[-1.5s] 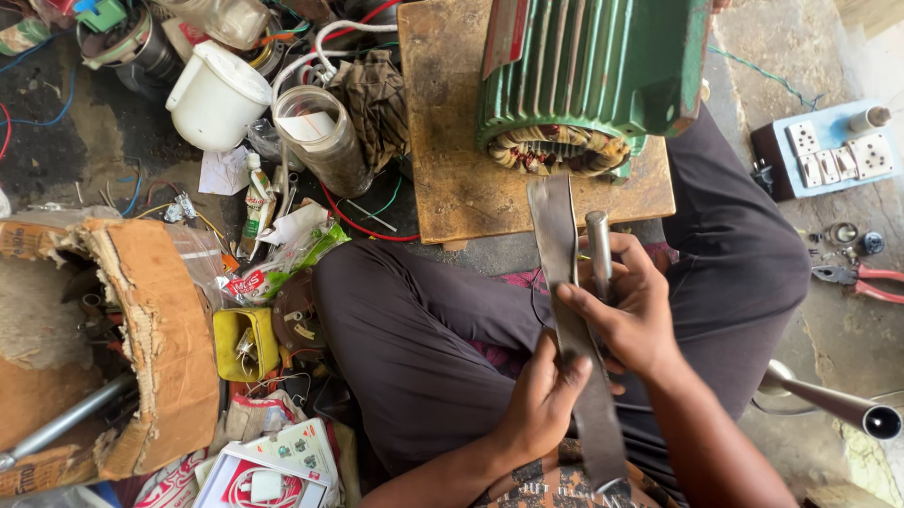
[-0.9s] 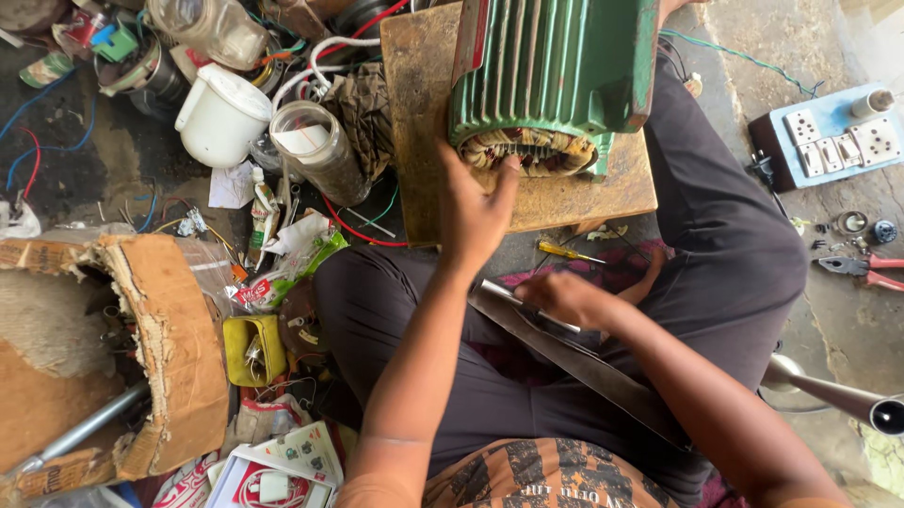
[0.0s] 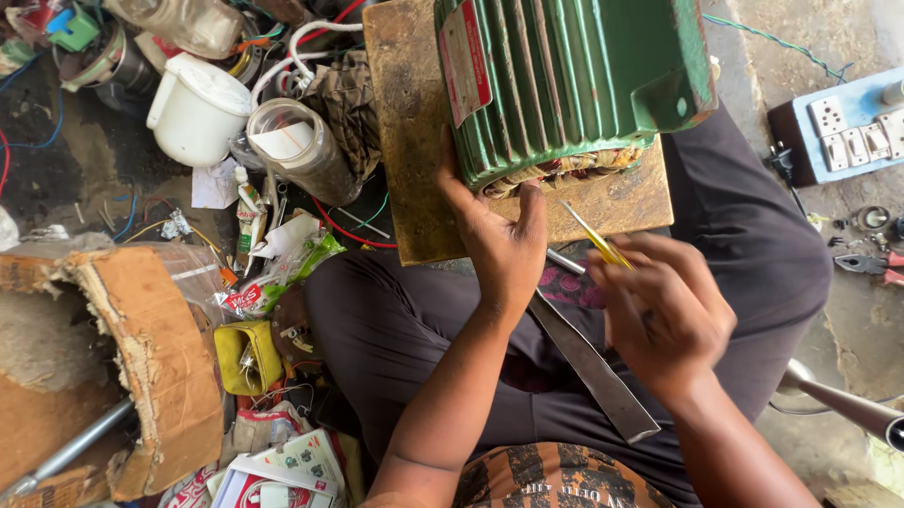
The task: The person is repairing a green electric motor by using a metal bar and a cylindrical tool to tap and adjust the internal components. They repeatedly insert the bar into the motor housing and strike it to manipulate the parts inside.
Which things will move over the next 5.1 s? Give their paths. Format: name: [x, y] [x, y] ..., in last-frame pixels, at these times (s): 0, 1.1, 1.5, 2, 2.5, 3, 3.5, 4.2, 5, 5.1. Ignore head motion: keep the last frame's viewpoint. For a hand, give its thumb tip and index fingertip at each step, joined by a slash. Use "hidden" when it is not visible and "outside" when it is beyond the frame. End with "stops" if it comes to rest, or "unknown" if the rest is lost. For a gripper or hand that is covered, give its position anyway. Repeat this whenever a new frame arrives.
small yellow screwdriver: [600, 243] [545, 182] hidden hidden hidden hidden hidden hidden hidden hidden
left hand: [531, 182]/[450, 132] [533, 168]/[445, 131] [536, 161]/[446, 131] [536, 166]/[446, 129] [537, 161]/[450, 133] [535, 160]/[447, 130] [542, 165]/[446, 130] stops
right hand: [600, 268]/[614, 270] [557, 207]/[547, 184] [571, 209]/[554, 172] [569, 214]/[550, 175] [572, 209]/[557, 185] [578, 214]/[560, 176] [575, 220]/[558, 187] [578, 230]/[558, 177] [581, 225]/[564, 187] [580, 223]/[563, 188]

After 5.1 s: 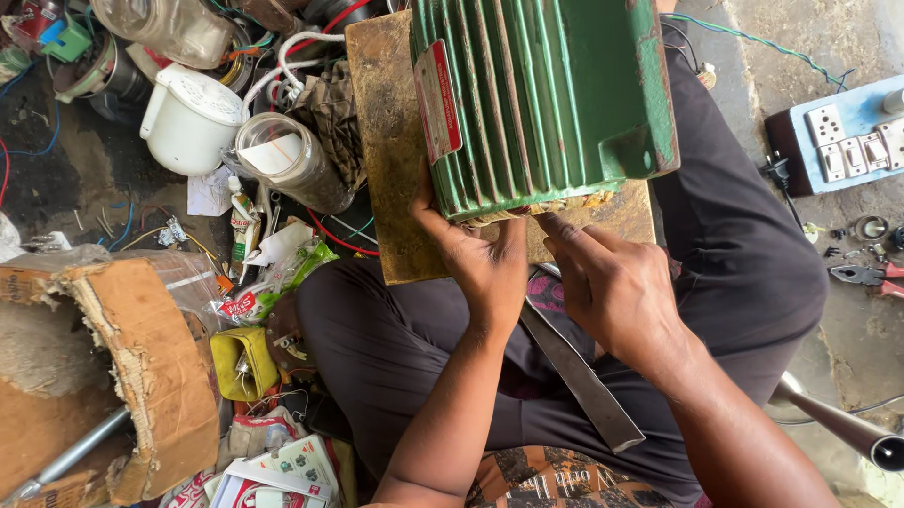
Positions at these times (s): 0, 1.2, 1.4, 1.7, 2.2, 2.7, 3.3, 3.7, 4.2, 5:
right hand: [563, 254]/[545, 220] [551, 234]/[538, 212] [554, 235]/[548, 213] [553, 236]/[543, 218] [557, 243]/[544, 220] [556, 238]/[543, 218] [565, 239]/[544, 221] [557, 238]/[534, 211] [557, 236]/[535, 209] [558, 234]/[535, 202]

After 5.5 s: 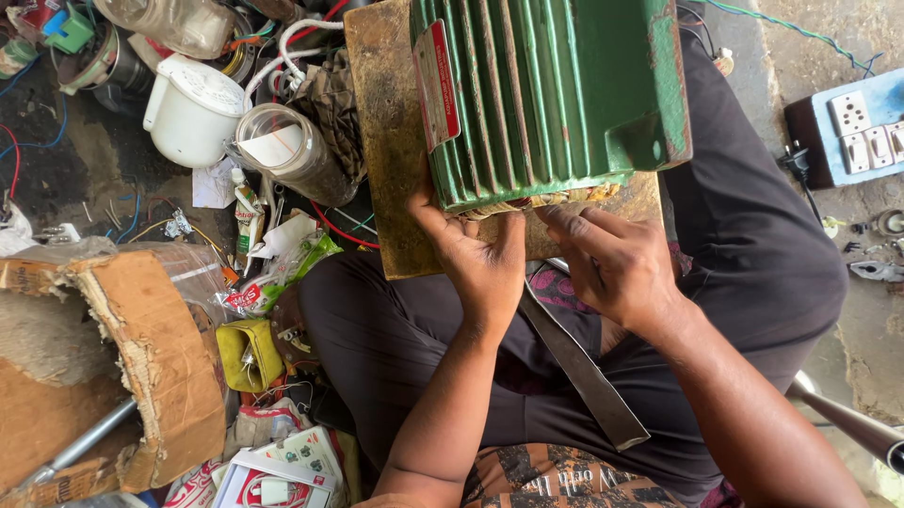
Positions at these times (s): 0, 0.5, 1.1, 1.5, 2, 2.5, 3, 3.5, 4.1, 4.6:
green electric motor: [544, 96] [547, 99] [543, 105] [542, 97] [543, 96] [546, 103] [535, 87] [537, 91] [546, 132] [542, 121]
cylindrical steel rod: [558, 265] [558, 265] [558, 265] [558, 265] [558, 265] [558, 265] [558, 265] [558, 265] [558, 265] [542, 241]
small yellow screwdriver: hidden hidden hidden hidden hidden hidden hidden hidden [580, 307] [589, 353]
left hand: [518, 203]/[444, 167] [527, 201]/[445, 166] [528, 193]/[439, 161] [527, 189]/[440, 161] [521, 190]/[440, 161] [521, 190]/[442, 155] [527, 184]/[434, 150] [525, 185]/[437, 155] [520, 194]/[445, 159] [555, 388]/[520, 346]
right hand: [565, 232]/[543, 205] [566, 237]/[540, 207] [567, 237]/[538, 210] [560, 239]/[536, 205] [560, 234]/[536, 198] [560, 238]/[535, 189] [552, 234]/[533, 194] [561, 233]/[531, 194] [588, 318]/[592, 311] [567, 264]/[579, 263]

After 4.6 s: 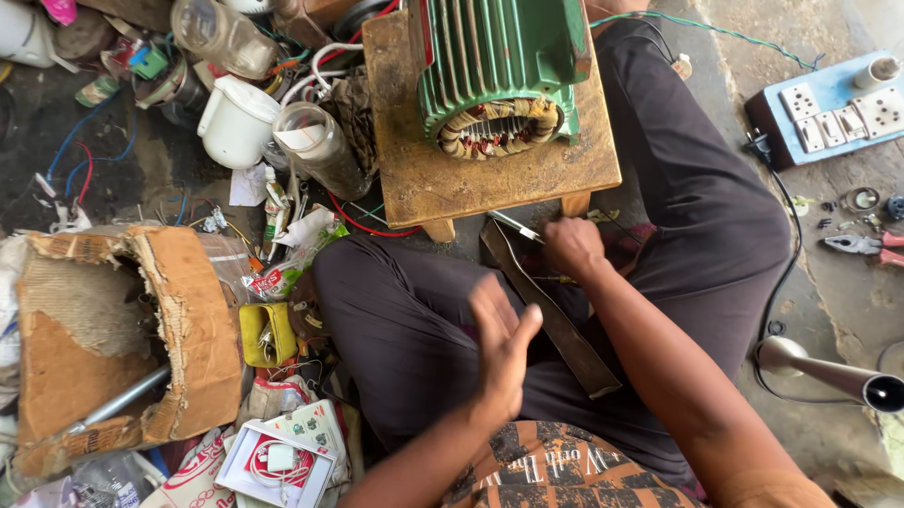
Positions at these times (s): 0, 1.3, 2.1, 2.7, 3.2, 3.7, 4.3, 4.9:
flat metal bar: [548, 310] [534, 284] [507, 269] [504, 262] stops
cylindrical steel rod: [523, 230] [545, 199] [513, 179] [493, 181] stops
left hand: [528, 311]/[498, 283] [517, 304]/[530, 299] [486, 243]/[497, 251] [485, 247]/[500, 246] [487, 243]/[501, 244] stops
right hand: [545, 245]/[555, 246] [514, 257]/[538, 251] [524, 208]/[528, 158] [508, 203]/[494, 161] stops

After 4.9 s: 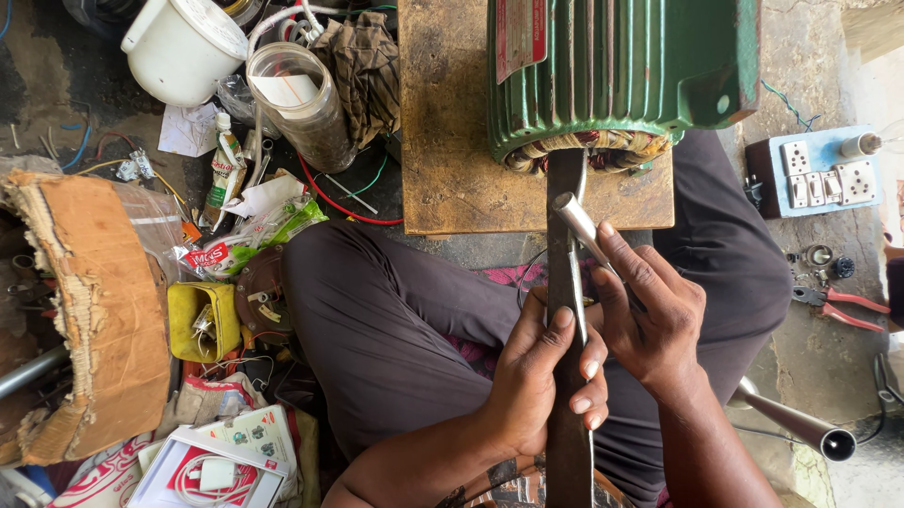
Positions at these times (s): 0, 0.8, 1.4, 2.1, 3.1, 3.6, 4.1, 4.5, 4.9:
flat metal bar: [566, 325] [572, 324] [573, 323] [568, 322] [566, 326] [564, 329] [562, 329] [559, 329] [548, 327]
cylindrical steel rod: [590, 240] [590, 238] [591, 234] [590, 233] [645, 226] [600, 228] [598, 222] [598, 224] [643, 234]
left hand: [563, 307]/[574, 307] [568, 313]/[581, 310] [569, 309]/[583, 306] [567, 311]/[583, 303] [562, 309]/[568, 309] [564, 316]/[569, 314] [561, 318]/[567, 317] [561, 325]/[566, 321] [545, 324]/[551, 329]
right hand: [599, 269]/[606, 223] [604, 268]/[607, 224] [601, 266]/[606, 222] [602, 265]/[608, 220] [648, 250]/[659, 221] [621, 255]/[623, 220] [618, 257]/[617, 223] [623, 257]/[627, 219] [651, 264]/[667, 230]

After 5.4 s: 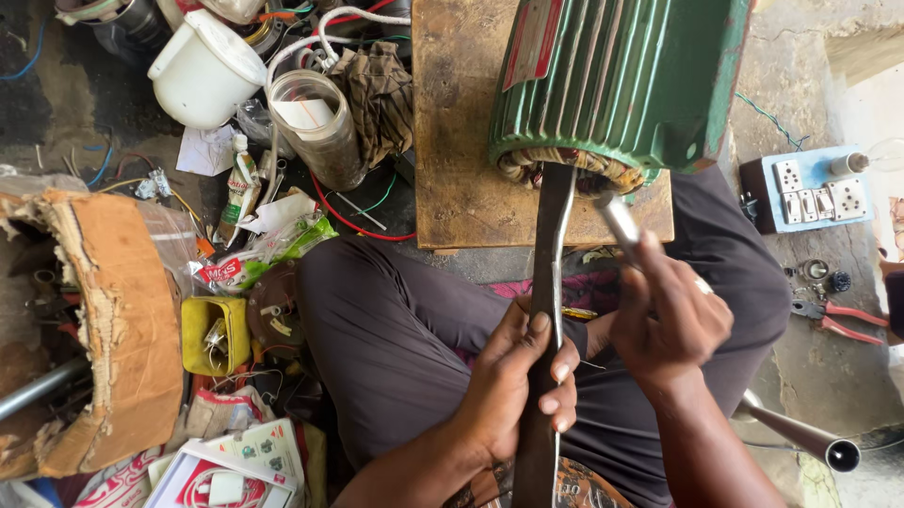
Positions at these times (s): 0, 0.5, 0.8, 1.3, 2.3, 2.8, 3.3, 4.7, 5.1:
flat metal bar: [545, 333] [528, 332] [533, 331] [533, 328] [534, 335] [527, 334] [536, 333] [590, 388] [590, 388]
cylindrical steel rod: [627, 238] [683, 268] [694, 265] [615, 227] [640, 255] [590, 244] [587, 260] [548, 293] [551, 283]
left hand: [540, 319]/[548, 317] [526, 307]/[535, 306] [529, 305]/[538, 304] [529, 310]/[536, 317] [531, 333]/[539, 328] [523, 331]/[537, 327] [528, 336]/[536, 334] [547, 192]/[562, 157] [548, 190]/[562, 155]
right hand: [639, 260]/[646, 237] [672, 293]/[708, 271] [662, 291]/[702, 264] [622, 259]/[636, 232] [627, 274]/[638, 250] [601, 276]/[607, 236] [593, 284]/[610, 242] [531, 314]/[519, 299] [583, 304]/[586, 293]

